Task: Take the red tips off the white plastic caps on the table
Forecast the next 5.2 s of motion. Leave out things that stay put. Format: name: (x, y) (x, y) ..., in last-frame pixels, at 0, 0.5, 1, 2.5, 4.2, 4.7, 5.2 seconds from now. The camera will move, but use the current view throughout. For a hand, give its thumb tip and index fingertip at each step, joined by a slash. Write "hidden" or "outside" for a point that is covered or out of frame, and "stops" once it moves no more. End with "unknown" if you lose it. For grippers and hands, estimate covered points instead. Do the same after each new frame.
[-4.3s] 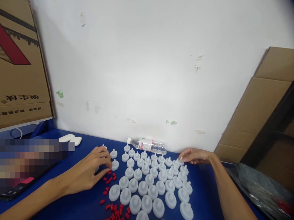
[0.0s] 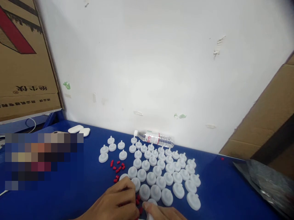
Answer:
white plastic cap: hidden hidden (181, 177) hidden (202, 170) stops
white plastic cap: (191, 163) (191, 163) (191, 163) (193, 162) hidden hidden (172, 187)
small red tip: hidden hidden (171, 174) hidden (205, 165) stops
small red tip: hidden hidden hidden hidden (141, 207) (152, 195) (161, 185)
left hand: (142, 219)/outside outside (120, 160)/(123, 166) (121, 159)/(117, 163) (139, 203)/(142, 211) unknown

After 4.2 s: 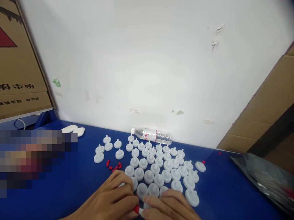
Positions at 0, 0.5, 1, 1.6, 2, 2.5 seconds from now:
white plastic cap: hidden hidden (168, 188) (202, 165) (195, 159) (192, 160)
small red tip: (136, 209) (149, 195) (158, 185) (201, 156) hidden hidden

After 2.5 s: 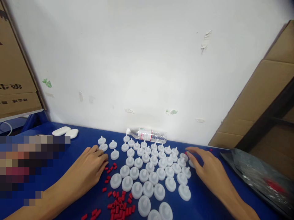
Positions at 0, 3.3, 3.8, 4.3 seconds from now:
white plastic cap: (182, 163) hidden hidden (161, 193)
small red tip: hidden (133, 204) (132, 205) (151, 192)
left hand: (107, 159)/(106, 166) (128, 201)/(138, 201) (130, 201)/(130, 213) (120, 187)/(132, 185)

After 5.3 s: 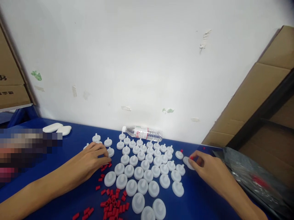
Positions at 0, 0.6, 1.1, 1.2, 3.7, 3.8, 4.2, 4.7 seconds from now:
white plastic cap: (191, 164) (189, 166) (187, 169) stops
white plastic cap: (181, 169) (181, 169) (178, 153) (178, 155) hidden (169, 170) (187, 157) (179, 164)
small red tip: (192, 158) (192, 161) (191, 164) stops
small red tip: hidden (114, 162) (116, 165) (115, 165) (132, 193) (162, 173) (184, 152) hidden
left hand: (103, 157)/(111, 165) (110, 164)/(115, 162) (111, 167)/(119, 167) (111, 166)/(117, 166) (118, 189)/(132, 193) (102, 161)/(119, 162) (101, 154)/(97, 162) (101, 158)/(95, 167)
right hand: (189, 159)/(190, 162) (182, 164)/(182, 165) (182, 154)/(182, 154) (180, 157)/(179, 155) unknown

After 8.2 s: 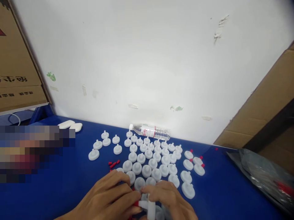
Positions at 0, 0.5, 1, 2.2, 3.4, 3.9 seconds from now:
white plastic cap: hidden hidden (161, 191) (204, 181) stops
white plastic cap: (186, 177) (186, 177) (186, 177) (186, 177) (147, 200) (144, 197)
small red tip: (136, 204) (144, 198) (151, 193) hidden (208, 177) (208, 177)

